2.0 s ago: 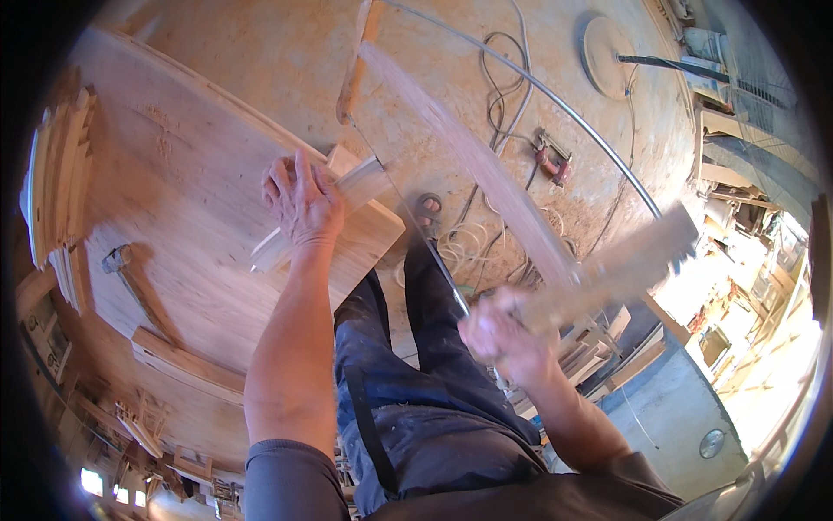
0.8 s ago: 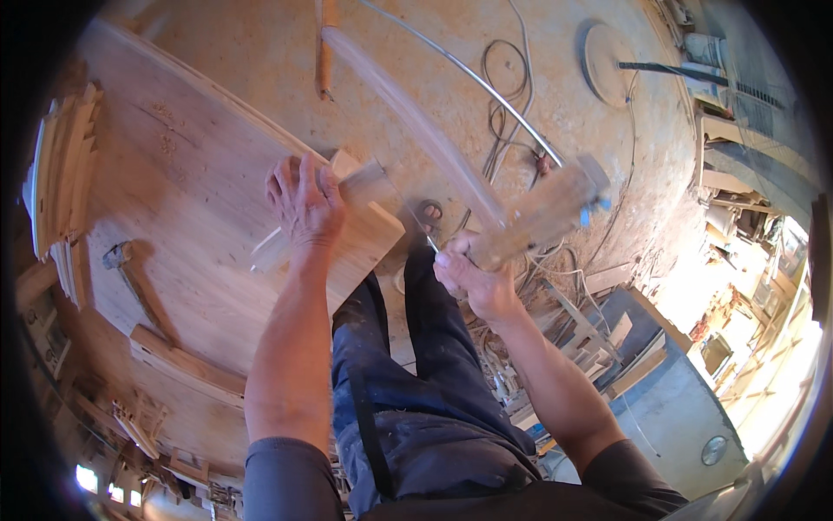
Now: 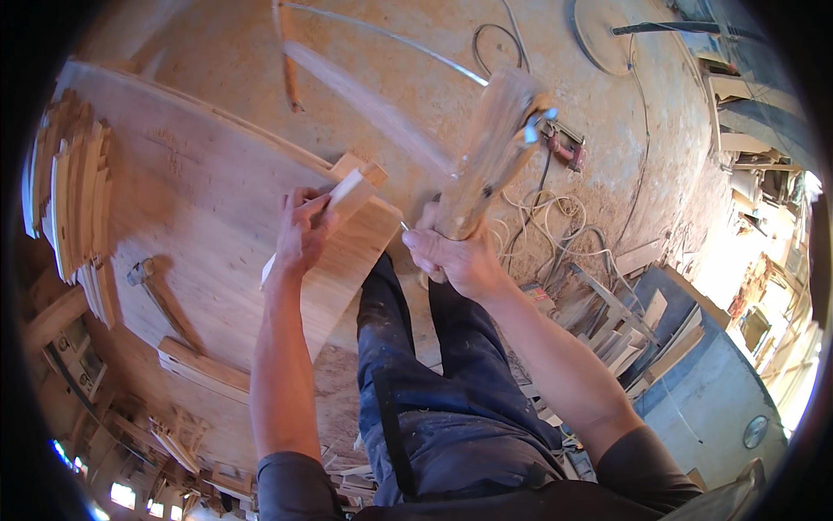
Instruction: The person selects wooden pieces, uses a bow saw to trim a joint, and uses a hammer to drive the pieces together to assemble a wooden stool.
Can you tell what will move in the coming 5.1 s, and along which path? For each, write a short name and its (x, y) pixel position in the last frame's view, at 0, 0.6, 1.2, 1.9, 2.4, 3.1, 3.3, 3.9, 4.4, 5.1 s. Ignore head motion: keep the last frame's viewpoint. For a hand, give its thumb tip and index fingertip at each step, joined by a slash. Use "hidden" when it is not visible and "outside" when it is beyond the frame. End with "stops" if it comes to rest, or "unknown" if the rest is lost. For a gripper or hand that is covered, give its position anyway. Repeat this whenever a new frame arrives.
wooden bow saw: (397, 128) (410, 134) (407, 127) (379, 81) (408, 57) (389, 152) (348, 179) stops
grooved wooden rail with tenons: (316, 224) (317, 228) (322, 226) (318, 227) (318, 228) (319, 293) (320, 334) (299, 453) (275, 452) (220, 450)
left hand: (331, 214)/(327, 194) (316, 188)/(313, 184) (322, 195)/(318, 185) (325, 192)/(319, 181) (329, 185)/(322, 177) (332, 276)/(317, 272) (309, 311)/(308, 305) (272, 455)/(277, 439) (264, 452)/(266, 439) (210, 451)/(205, 442)
right hand: (404, 235)/(428, 247) (431, 296)/(457, 305) (430, 287)/(449, 303) (383, 203)/(404, 219) (427, 177)/(453, 200) (437, 194)/(436, 178) (430, 249)/(430, 228) (350, 470)/(338, 449) (314, 462)/(298, 450) (266, 451)/(260, 443)

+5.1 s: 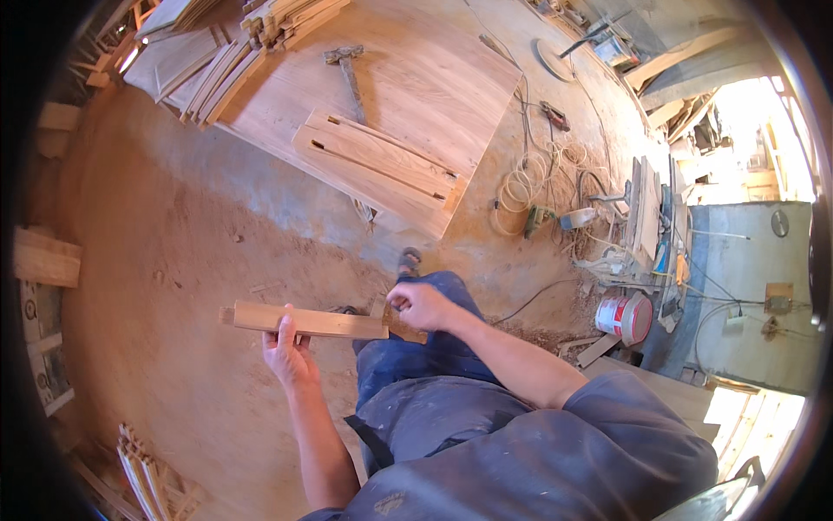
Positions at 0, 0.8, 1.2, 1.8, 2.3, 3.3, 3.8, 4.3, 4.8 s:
hammer with wooden handle: (350, 78) (349, 80) (360, 67) (421, 244) (401, 317) (538, 243) (593, 142) (559, 125) (583, 145)
grooved wooden rail with tenons: (307, 322) (274, 176) (266, 138) (335, 91) (462, 113) (500, 139) (490, 138) (494, 142) (493, 147)
left hand: (286, 318)/(276, 310) (236, 169)/(238, 176) (238, 113)/(236, 129) (334, 76)/(335, 75) (463, 109)/(468, 89) (485, 150)/(505, 143) (480, 152)/(497, 147) (491, 166)/(497, 161) (489, 172)/(500, 164)
right hand: (404, 311)/(394, 300) (356, 121)/(365, 115) (376, 99)/(375, 104) (392, 273)/(395, 281) (363, 326)/(367, 334) (493, 252)/(500, 261) (567, 136)/(583, 137) (539, 156)/(554, 160) (552, 160)/(564, 165)

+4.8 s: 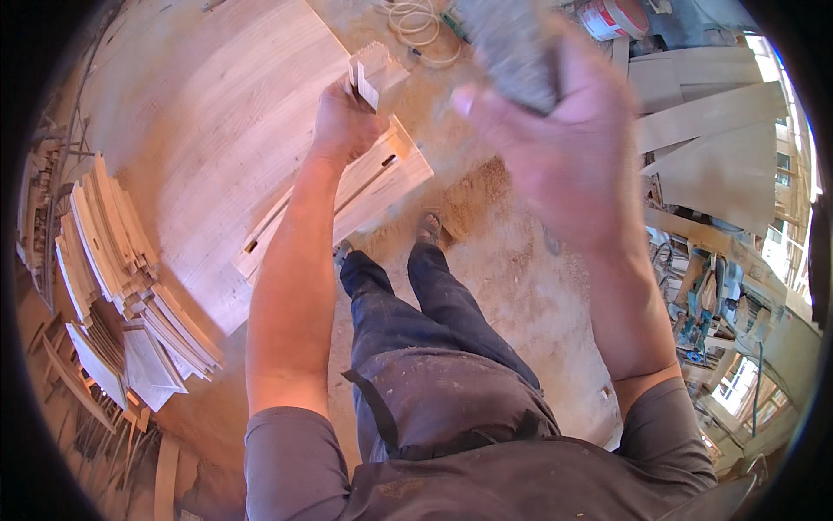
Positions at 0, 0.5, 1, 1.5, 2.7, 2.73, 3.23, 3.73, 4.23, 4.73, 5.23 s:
hammer with wooden handle: (510, 52) (498, 44) (456, 38) (408, 104) (357, 346) (359, 344) (395, 328) (438, 341) (449, 348) (432, 353) (417, 356)
grooved wooden rail with tenons: (364, 96) (367, 97) (369, 101) (377, 112) stops
grooved wooden rail with tenons: (190, 323) (190, 323) (190, 323) (190, 323) (180, 317) (181, 316) (158, 350) (170, 324) (196, 305) (185, 309) (199, 289)
left hand: (394, 106)/(390, 83) (395, 108)/(396, 81) (397, 117)/(394, 90) (329, 203)/(307, 181) (227, 319)/(221, 328) (228, 321)/(225, 327) (182, 358)/(202, 328) (194, 310)/(190, 291) (230, 297)/(210, 275) (222, 299)/(203, 283) (210, 262)/(207, 262)
right hand: (470, 94)/(488, 66) (463, 94)/(483, 59) (457, 111)/(470, 87) (443, 140)/(446, 111) (360, 370)/(366, 363) (362, 369)/(367, 362) (398, 351)/(404, 345) (435, 364)/(441, 360) (447, 369)/(452, 364) (431, 378)/(440, 370) (422, 378)/(426, 371)

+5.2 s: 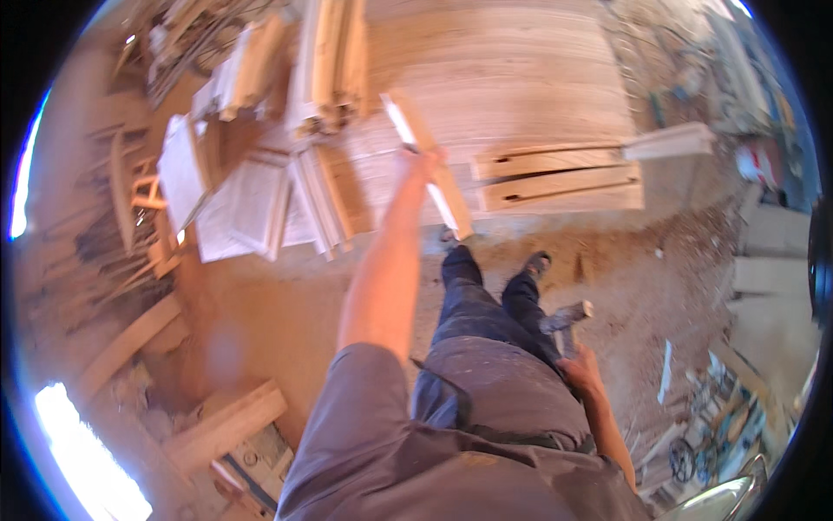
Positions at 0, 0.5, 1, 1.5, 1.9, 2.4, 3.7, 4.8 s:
hammer with wooden handle: (568, 341) (575, 332) (563, 324) (584, 325) (597, 288) (677, 137) (676, 108) (603, 145)
grooved wooden rail with tenons: (427, 163) (420, 158) (457, 114) (478, 114) (483, 120) (501, 115) (521, 141) (535, 133)
left hand: (448, 151)/(434, 151) (425, 160)/(421, 151) (465, 122)/(456, 98) (488, 133)/(481, 108) (497, 143)/(489, 120) (511, 149)/(504, 119) (525, 161)/(517, 119) (540, 156)/(529, 118)
right hand: (562, 362)/(566, 359) (564, 354)/(572, 352) (554, 344)/(560, 342) (569, 343)/(573, 344) (582, 306)/(586, 307) (629, 146)/(639, 139) (624, 142)/(628, 121) (603, 174)/(611, 165)

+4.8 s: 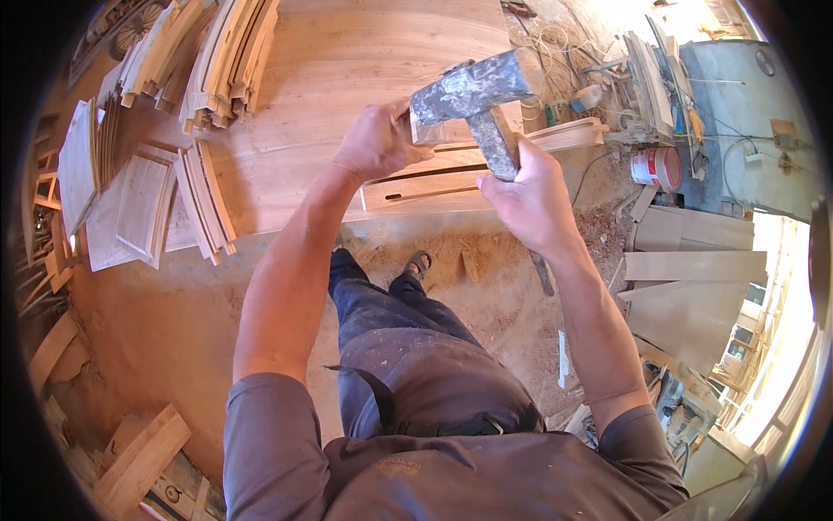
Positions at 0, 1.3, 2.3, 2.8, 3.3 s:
hammer with wooden handle: (495, 141) (469, 190) (471, 190) (398, 165) (373, 172)
grooved wooden rail with tenons: (424, 130) (375, 98) (292, 155) stops
left hand: (427, 153)/(420, 116) (384, 108)/(365, 92) (254, 220)/(223, 210) (241, 251)/(237, 267) (278, 245)/(268, 251)
right hand: (493, 169)/(501, 161) (470, 202)/(474, 197) (468, 204)/(471, 203) (388, 160)/(396, 165) (324, 227)/(330, 208)

